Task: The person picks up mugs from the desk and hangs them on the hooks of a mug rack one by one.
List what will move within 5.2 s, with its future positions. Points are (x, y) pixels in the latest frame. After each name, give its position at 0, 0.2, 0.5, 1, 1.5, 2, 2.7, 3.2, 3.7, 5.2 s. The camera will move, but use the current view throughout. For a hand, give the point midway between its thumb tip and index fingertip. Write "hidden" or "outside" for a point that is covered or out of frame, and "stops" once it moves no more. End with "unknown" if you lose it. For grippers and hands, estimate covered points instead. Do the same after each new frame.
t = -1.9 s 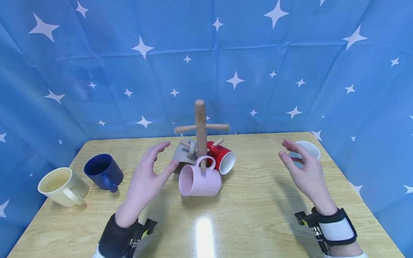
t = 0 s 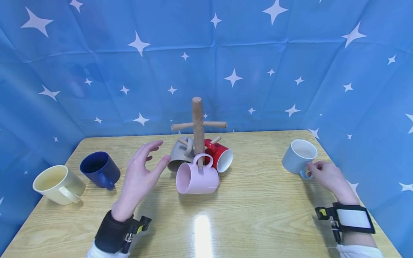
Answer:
light blue mug: (299, 156) (298, 157) (297, 156) (297, 155) (291, 155) (283, 157) (250, 161) (232, 162) (217, 166) (204, 171)
left hand: (166, 149) (166, 149) (165, 149) (162, 147) (148, 142) (148, 142) (182, 153) (207, 153) (211, 155) (208, 156)
right hand: (307, 167) (304, 168) (304, 164) (311, 154) (312, 152) (306, 153) (279, 154) (261, 152) (246, 156) (230, 162)

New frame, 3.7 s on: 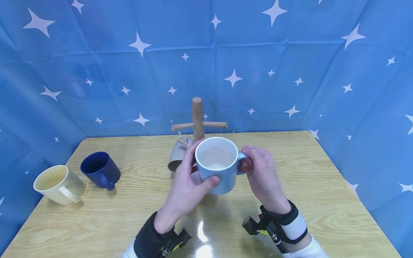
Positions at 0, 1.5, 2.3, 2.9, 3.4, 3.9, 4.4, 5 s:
light blue mug: (217, 165) (204, 170) (181, 162) (169, 157) (159, 151) (157, 147) (162, 146) (171, 146)
left hand: (211, 155) (208, 156) (183, 145) (169, 139) (151, 134) (142, 129) (146, 130) (156, 130)
right hand: (246, 156) (230, 162) (221, 115) (198, 103) (194, 104) stops

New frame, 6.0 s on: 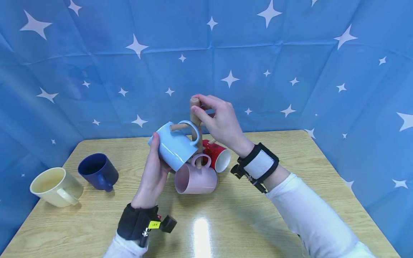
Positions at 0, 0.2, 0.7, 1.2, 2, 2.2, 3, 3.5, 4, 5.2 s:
left hand: (161, 131) (161, 131) (163, 133) (163, 133) (164, 134) (164, 134) (164, 134) (159, 133) (155, 135) (137, 153)
right hand: (192, 104) (192, 104) (193, 104) (193, 104) (193, 104) (193, 104) (193, 104) (205, 104) (229, 119) (235, 143)

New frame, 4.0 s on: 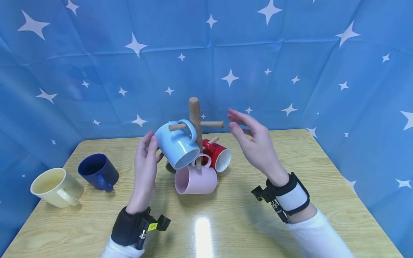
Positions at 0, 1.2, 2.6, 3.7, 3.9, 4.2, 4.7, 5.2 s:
navy blue mug: (98, 171) (98, 171) (98, 171) (99, 171) (101, 171) (105, 173) (112, 173) (110, 175)
left hand: (154, 135) (137, 153) (104, 178) (109, 181) (109, 182) (111, 182) (107, 179) (91, 174)
right hand: (228, 119) (236, 142) stops

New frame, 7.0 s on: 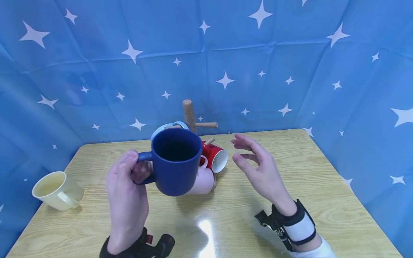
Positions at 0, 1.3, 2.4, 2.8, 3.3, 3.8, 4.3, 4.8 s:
navy blue mug: (176, 161) (230, 169) (236, 165) (241, 162) (242, 160) (244, 157) stops
left hand: (135, 163) (199, 167) (204, 155) (183, 143) (170, 111) (185, 99) (192, 103) (192, 103)
right hand: (233, 145) (223, 161) (229, 154) (235, 151) (241, 147) (244, 144) (244, 144) (246, 140)

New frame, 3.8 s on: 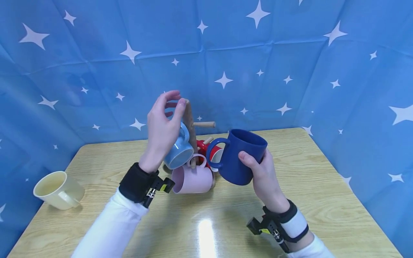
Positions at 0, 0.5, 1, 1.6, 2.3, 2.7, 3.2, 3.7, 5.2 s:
navy blue mug: (242, 156) (242, 156) (241, 153) (234, 140) (226, 139) (222, 138) (214, 138) (211, 138) (210, 138)
left hand: (182, 99) (190, 102) (190, 103) (190, 103) (191, 103) (190, 102) (190, 103) (190, 103) (174, 113)
right hand: (241, 143) (242, 143) (244, 139) (239, 129) (231, 127) (227, 127) (219, 125) (214, 124) (219, 118)

